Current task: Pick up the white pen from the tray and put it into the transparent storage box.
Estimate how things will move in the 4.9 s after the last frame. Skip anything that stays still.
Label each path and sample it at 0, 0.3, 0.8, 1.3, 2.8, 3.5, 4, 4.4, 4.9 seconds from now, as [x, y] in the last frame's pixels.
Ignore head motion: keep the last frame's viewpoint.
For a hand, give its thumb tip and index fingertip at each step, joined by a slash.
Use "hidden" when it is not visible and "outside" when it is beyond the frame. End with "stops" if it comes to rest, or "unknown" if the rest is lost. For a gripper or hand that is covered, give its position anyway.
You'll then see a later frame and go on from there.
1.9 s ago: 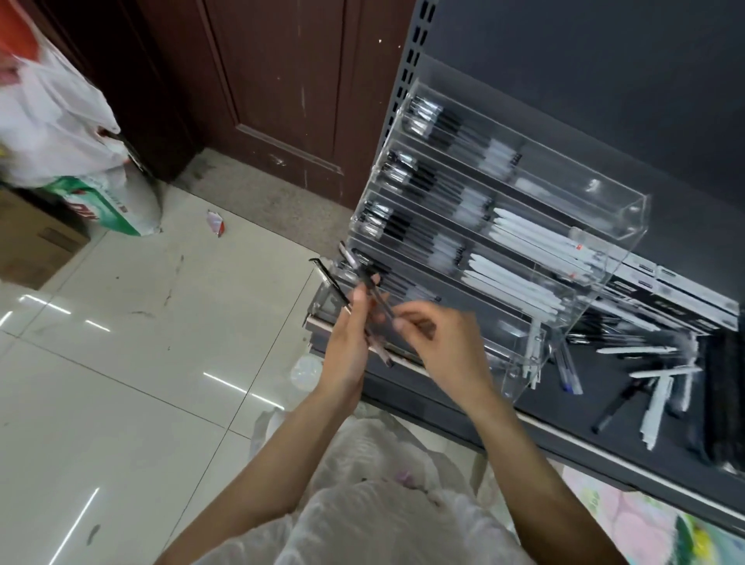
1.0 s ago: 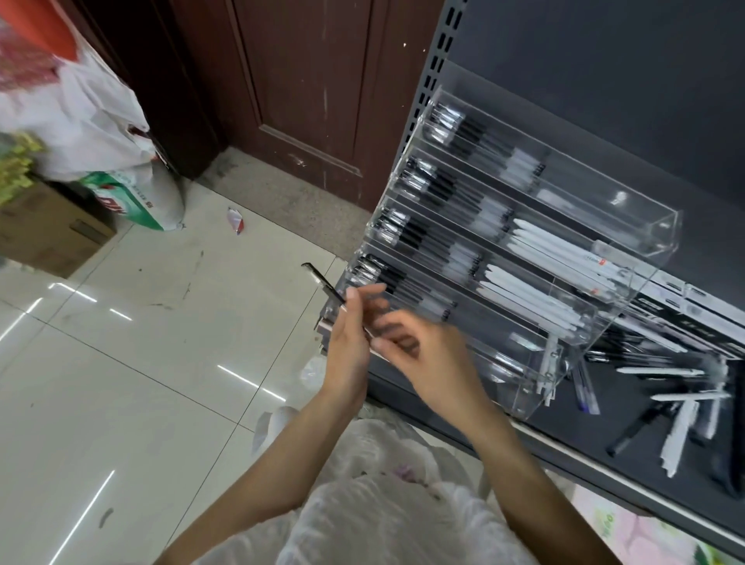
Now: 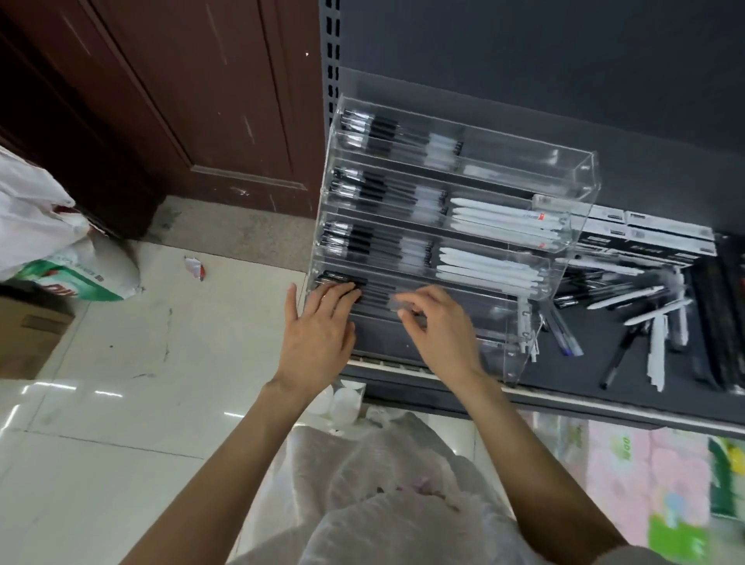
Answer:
bunch of mixed pens: [544, 328] [544, 328] [544, 328] [544, 297] [659, 335] [694, 346] [697, 345] [703, 346] [703, 324]
white pen: hidden hidden hidden hidden [688, 344] [721, 354] [724, 359] [729, 361] [732, 327]
left hand: [346, 328]/[352, 293] [385, 321]/[397, 296] [594, 362]/[594, 329] [575, 334]/[539, 287] [671, 334]/[673, 328] [704, 353]/[713, 341] [705, 359]/[704, 338] [708, 359]/[709, 344] [702, 324]/[714, 329]
right hand: [402, 307]/[395, 297] [447, 334]/[435, 318] [630, 385]/[628, 357] [616, 369]/[609, 340] [685, 315]/[668, 303] [699, 318]/[694, 310] [724, 303]/[712, 291] [729, 304]/[715, 301] outside

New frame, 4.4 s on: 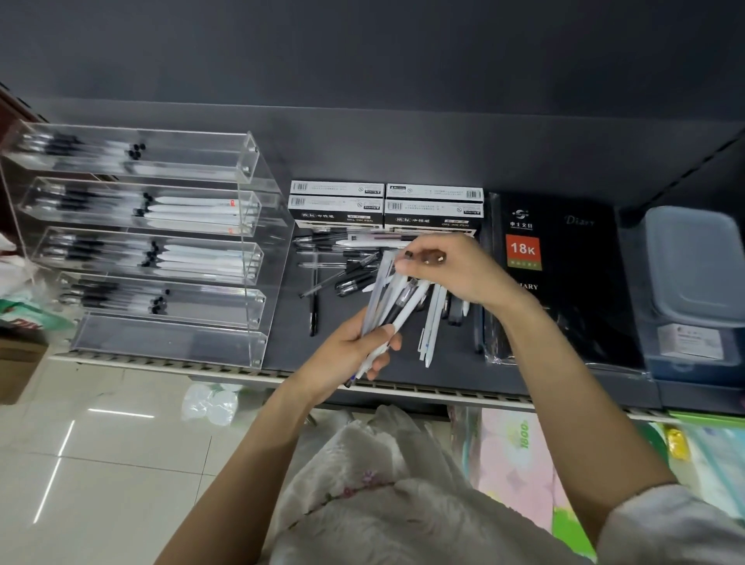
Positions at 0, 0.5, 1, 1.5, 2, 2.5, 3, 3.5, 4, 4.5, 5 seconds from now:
bunch of mixed pens: [387, 312] [364, 290] [354, 285] [336, 308] [169, 303] [23, 310] [23, 298] [43, 293] [37, 309] outside outside
white pen: [396, 325] [375, 289] [366, 277] [351, 301] [175, 298] [97, 243] [194, 247] [184, 248] [124, 250] hidden hidden
black gel pen: hidden hidden hidden hidden [189, 298] [54, 306] [54, 297] [74, 293] [71, 302] [100, 296] [111, 290]
white pen: hidden hidden hidden hidden hidden [69, 308] [61, 296] [79, 293] [81, 305] [5, 350] [17, 347]
frosted pen with blue end: hidden hidden hidden hidden hidden [38, 314] [37, 303] [55, 298] [53, 313] [27, 334] [2, 355]
left hand: [393, 326]/[405, 310] [373, 290]/[380, 294] [370, 282]/[371, 287] [345, 306]/[372, 310] [183, 298]/[211, 284] [60, 302]/[67, 290] [53, 285]/[60, 275] [72, 281]/[81, 273] [63, 295]/[90, 277] [1, 333]/[6, 326] outside/[25, 316]
right hand: [391, 265]/[393, 265] [431, 289]/[437, 284] [361, 351]/[381, 348] [345, 281]/[345, 288] [176, 291]/[189, 281] [118, 248]/[120, 245] [218, 256]/[207, 253] [216, 259]/[200, 256] [76, 320]/[78, 311] [116, 304]/[110, 297] [143, 304]/[122, 296]

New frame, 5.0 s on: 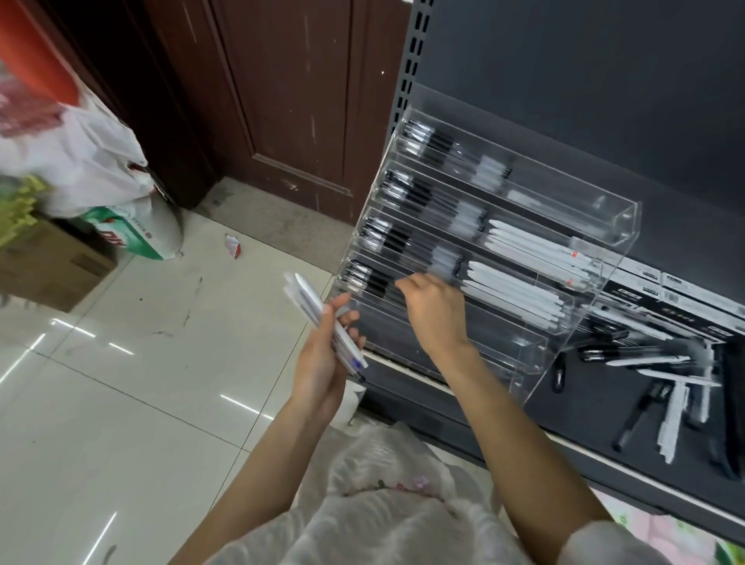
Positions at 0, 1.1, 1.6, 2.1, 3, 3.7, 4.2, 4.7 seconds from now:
bunch of mixed pens: [325, 324] [381, 319] [399, 311] hidden hidden hidden hidden hidden
white pen: [331, 320] [477, 339] [481, 342] [487, 345] stops
frosted pen with blue end: [324, 326] [382, 313] [402, 306] [544, 218] hidden [584, 212] stops
frosted pen with black end: hidden [378, 324] [395, 317] [449, 266] [531, 163] [571, 196] [577, 210] hidden
left hand: [332, 302]/[357, 295] [398, 302]/[421, 319] [418, 295]/[437, 313] [471, 238]/[490, 266] [563, 153]/[559, 172] [537, 204]/[539, 193] [545, 212]/[549, 186] [653, 365]/[669, 343]
right hand: [412, 306]/[403, 295] [519, 346]/[500, 343] [436, 336]/[438, 330] [571, 251]/[569, 243] [585, 192]/[582, 188] [621, 202]/[614, 191] [636, 216]/[616, 196] [670, 436]/[678, 407]

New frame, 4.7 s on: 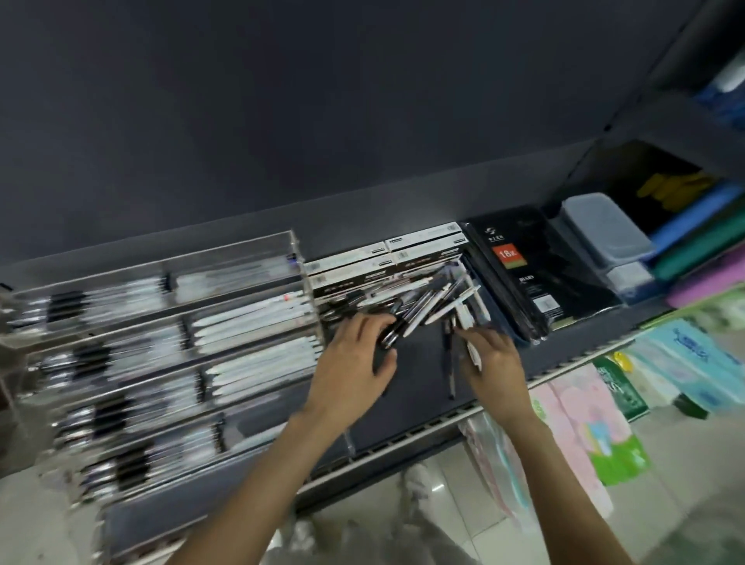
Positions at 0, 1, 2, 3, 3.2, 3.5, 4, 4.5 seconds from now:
bunch of clear and black pens: hidden [449, 280] [437, 217] [366, 351] [386, 374] [389, 390] [397, 399] [376, 385]
white pen: hidden hidden [428, 232] [378, 398] [379, 420] [373, 434] [377, 448] [371, 433]
left hand: [392, 345]/[393, 316] [481, 308]/[444, 283] [443, 220]/[452, 223] [381, 341]/[371, 309] [402, 370]/[404, 342] [406, 388]/[409, 363] [412, 403]/[421, 374] [394, 380]/[393, 344]
right hand: [468, 362]/[457, 335] [486, 353]/[473, 337] [481, 349]/[469, 337] [422, 386]/[418, 385] [407, 327]/[400, 322] [376, 336]/[368, 324] [383, 319]/[383, 320] [459, 260]/[464, 259]

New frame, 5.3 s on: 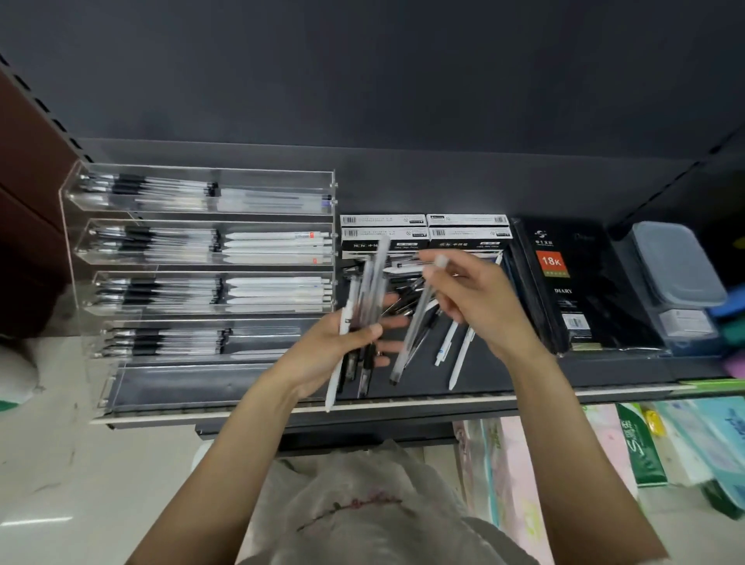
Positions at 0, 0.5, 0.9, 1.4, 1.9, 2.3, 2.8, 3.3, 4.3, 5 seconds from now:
bunch of clear and black pens: [364, 320] [353, 349] [375, 332] [382, 347] [386, 355] [386, 349] [376, 289] [352, 295] [330, 283] [378, 323]
white pen: [341, 346] [331, 360] [352, 359] [352, 378] [356, 385] [348, 376] [364, 327] [349, 334] [342, 324] [424, 315]
left hand: [382, 326]/[396, 298] [375, 347]/[392, 324] [391, 325]/[405, 305] [395, 348]/[408, 329] [402, 360]/[421, 341] [392, 352]/[407, 331] [371, 283]/[374, 273] [357, 292]/[361, 274] [346, 274]/[348, 254] [390, 321]/[405, 304]
right hand: [425, 268]/[414, 256] [464, 226]/[456, 241] [391, 273]/[409, 289] [376, 306]/[360, 284] [372, 317]/[364, 311] [441, 227]/[436, 222] [431, 297]/[431, 290] [390, 300]/[392, 292] [369, 352]/[381, 342] [407, 279]/[406, 264]

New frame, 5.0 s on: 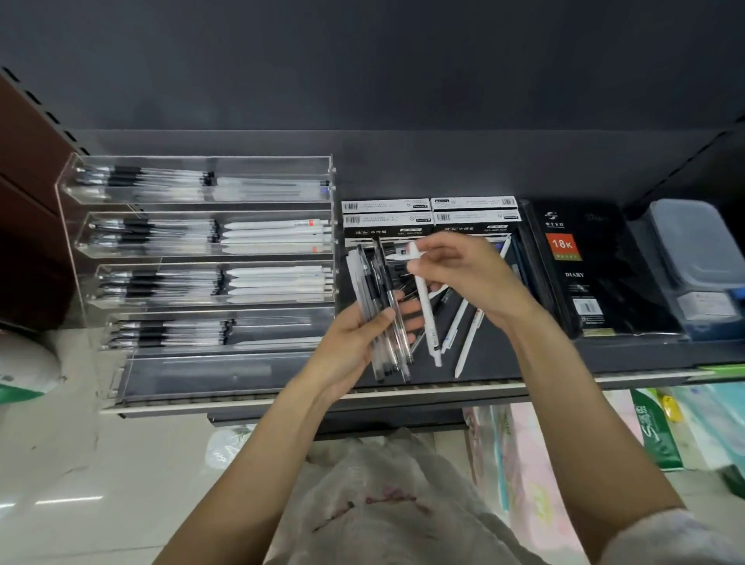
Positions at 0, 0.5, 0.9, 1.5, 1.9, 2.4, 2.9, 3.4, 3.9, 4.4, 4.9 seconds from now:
bunch of clear and black pens: [380, 312] [401, 310] [322, 319] [121, 315] [132, 322] [138, 322] [127, 335] [93, 370] [34, 417] [57, 422] [60, 406]
white pen: [425, 303] [424, 297] [329, 296] [129, 265] [257, 275] [262, 271] [237, 272] hidden hidden hidden hidden
black gel pen: hidden hidden hidden hidden hidden hidden [138, 319] [163, 303] [145, 381] [162, 393] hidden
black gel pen: hidden hidden hidden hidden hidden hidden hidden hidden [46, 409] [68, 408] [144, 359]
left hand: [391, 310]/[407, 292] [417, 306]/[426, 287] [336, 305]/[348, 289] [139, 302]/[153, 284] [150, 308]/[153, 290] [157, 307]/[162, 286] [147, 320]/[159, 294] [107, 345]/[110, 323] [49, 389]/[47, 370] [71, 395]/[76, 364] [76, 379]/[80, 350]
right hand: [408, 266]/[407, 250] [394, 262]/[400, 254] [306, 273]/[306, 245] [177, 298]/[170, 288] [293, 286]/[283, 278] [310, 293]/[290, 285] [154, 335]/[162, 321] [194, 326]/[181, 320] [169, 373]/[163, 368] [173, 381]/[164, 381] [165, 370]/[158, 362]

